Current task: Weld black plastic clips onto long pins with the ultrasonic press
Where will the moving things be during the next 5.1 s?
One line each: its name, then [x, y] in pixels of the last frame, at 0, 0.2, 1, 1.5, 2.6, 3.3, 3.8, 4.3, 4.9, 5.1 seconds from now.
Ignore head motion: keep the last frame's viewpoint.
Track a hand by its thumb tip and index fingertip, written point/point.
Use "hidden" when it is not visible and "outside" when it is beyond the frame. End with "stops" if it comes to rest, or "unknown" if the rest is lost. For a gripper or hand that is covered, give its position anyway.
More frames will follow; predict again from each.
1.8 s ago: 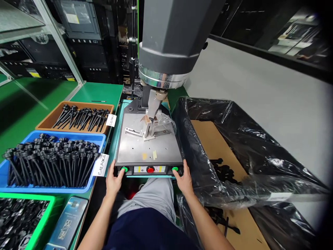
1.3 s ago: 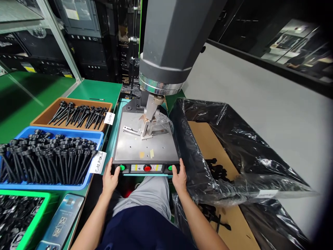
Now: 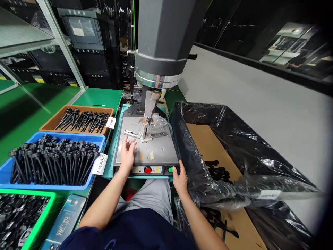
smartphone in blue-grey case: [67, 222] [67, 222] [67, 222] [67, 222] [67, 222] [67, 222] [67, 222] [67, 222] [81, 219] [98, 214]
long black plastic pin: [145, 130] [145, 130] [145, 130] [145, 129] [145, 148] hidden hidden hidden hidden hidden
clear plastic film: [158, 126] [158, 126] [160, 123] [159, 123] [153, 130] stops
left hand: [133, 143]/[128, 135] [133, 127]/[127, 123] [141, 119]/[138, 117] [141, 121]/[138, 119] [144, 153]/[146, 151] [73, 171]/[74, 167] [50, 175]/[48, 173] [51, 199]/[53, 196] [88, 226]/[87, 203] [100, 230]/[105, 201]
right hand: [175, 167]/[180, 160] [174, 163]/[174, 159] [147, 120]/[148, 117] [150, 120]/[151, 120] [145, 152]/[145, 142] [129, 166]/[129, 161] [133, 167]/[134, 163] [136, 171]/[137, 168] [121, 190]/[119, 186] [112, 217]/[106, 191]

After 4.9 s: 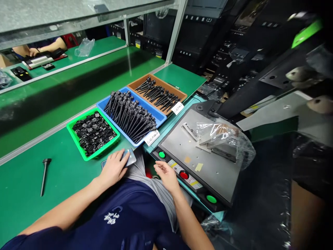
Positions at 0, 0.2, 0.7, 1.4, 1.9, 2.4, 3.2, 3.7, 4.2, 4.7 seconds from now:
smartphone in blue-grey case: [124, 160] [133, 166] [137, 177] [144, 172] [141, 167] [133, 168] [161, 145] [222, 147] [213, 147] [133, 163]
left hand: [125, 168]/[131, 153] [130, 177]/[141, 163] [133, 184]/[136, 173] [140, 172]/[143, 164] [135, 143]/[143, 145] unknown
right hand: [156, 167]/[155, 162] [142, 179]/[146, 157] [136, 189]/[137, 165] [145, 180]/[146, 167] [155, 168]/[137, 175] [133, 177]/[136, 161] [172, 151]/[152, 154] [227, 162]/[199, 151] [217, 161]/[192, 152] [132, 172]/[133, 158]

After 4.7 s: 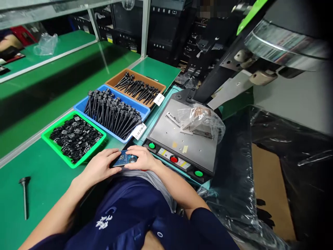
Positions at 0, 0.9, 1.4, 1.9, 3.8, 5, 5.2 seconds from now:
smartphone in blue-grey case: [124, 159] [107, 151] [107, 154] stops
long black plastic pin: hidden hidden hidden hidden outside [172, 153] [167, 156]
left hand: [121, 168]/[122, 154] [124, 155]/[123, 150] [168, 159]/[171, 157] [151, 147]/[154, 145] [182, 160]/[184, 162] [166, 156]/[170, 150] [114, 141]/[117, 137]
right hand: [125, 168]/[124, 154] [144, 172]/[143, 166] [243, 198]/[239, 189] [182, 151]/[180, 149] [246, 247]/[228, 241] [171, 157]/[169, 152] [165, 158]/[164, 152]

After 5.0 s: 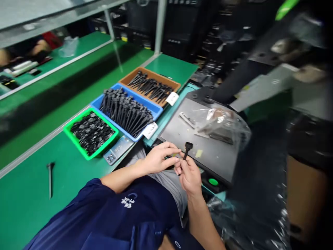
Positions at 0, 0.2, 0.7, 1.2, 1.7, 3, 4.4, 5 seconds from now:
long black plastic pin: [185, 157] [178, 159] [176, 163] [168, 166] [161, 168] [164, 168] [170, 167] [187, 171]
small black plastic clip: hidden hidden hidden [134, 149] [155, 164] [161, 165] [167, 162] [186, 157]
left hand: [177, 159]/[182, 153] [125, 140]/[128, 136] [105, 134]/[106, 132] [132, 151]/[135, 149] [152, 164]/[158, 161] [160, 171]/[161, 164] [168, 165]/[168, 160] [186, 159]/[189, 153]
right hand: [183, 161]/[180, 155] [176, 161]/[176, 154] [174, 164]/[173, 158] [167, 166]/[164, 163] [162, 170]/[160, 168] [165, 173]/[163, 170] [169, 170]/[169, 168] [190, 155]/[185, 151]

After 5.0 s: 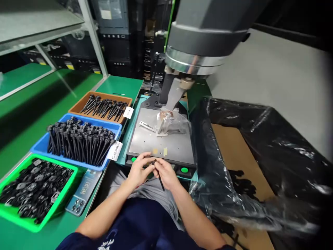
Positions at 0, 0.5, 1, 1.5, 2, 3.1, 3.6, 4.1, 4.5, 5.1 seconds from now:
long black plastic pin: [159, 176] [181, 143] [195, 120] [191, 138] [169, 131] [164, 123] stops
small black plastic clip: [153, 163] [194, 132] [208, 109] [202, 128] [176, 121] [169, 114] stops
clear plastic film: [172, 122] [172, 122] [176, 115] [182, 116] [184, 114] [182, 113] [185, 112] [183, 111] [183, 115] [182, 116]
left hand: [154, 166]/[155, 159] [147, 127]/[151, 124] [162, 118]/[157, 113] [166, 120]/[161, 108] [165, 118]/[161, 107] [164, 118]/[158, 104] [164, 120]/[157, 106] stops
right hand: [156, 161]/[152, 158] [191, 129]/[184, 128] [206, 105]/[203, 106] [196, 124]/[195, 125] [169, 122]/[171, 118] [167, 112]/[167, 110] [168, 106]/[168, 108] unknown

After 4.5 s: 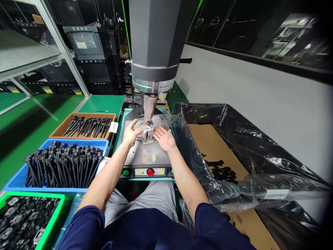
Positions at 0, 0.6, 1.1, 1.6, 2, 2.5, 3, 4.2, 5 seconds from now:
left hand: [144, 130]/[137, 119] [144, 130]/[137, 119] [142, 131]/[135, 119] [138, 131]/[130, 123] [128, 150]/[120, 142] [126, 172]/[119, 162] [125, 172]/[119, 162] [141, 140]/[134, 130] [142, 126]/[139, 123]
right hand: [165, 128]/[161, 127] [164, 124]/[164, 124] [166, 124]/[164, 125] [171, 126]/[164, 128] [174, 143]/[173, 143] [174, 170]/[181, 160] [174, 171]/[182, 161] [180, 164]/[181, 159] [149, 130]/[152, 122]

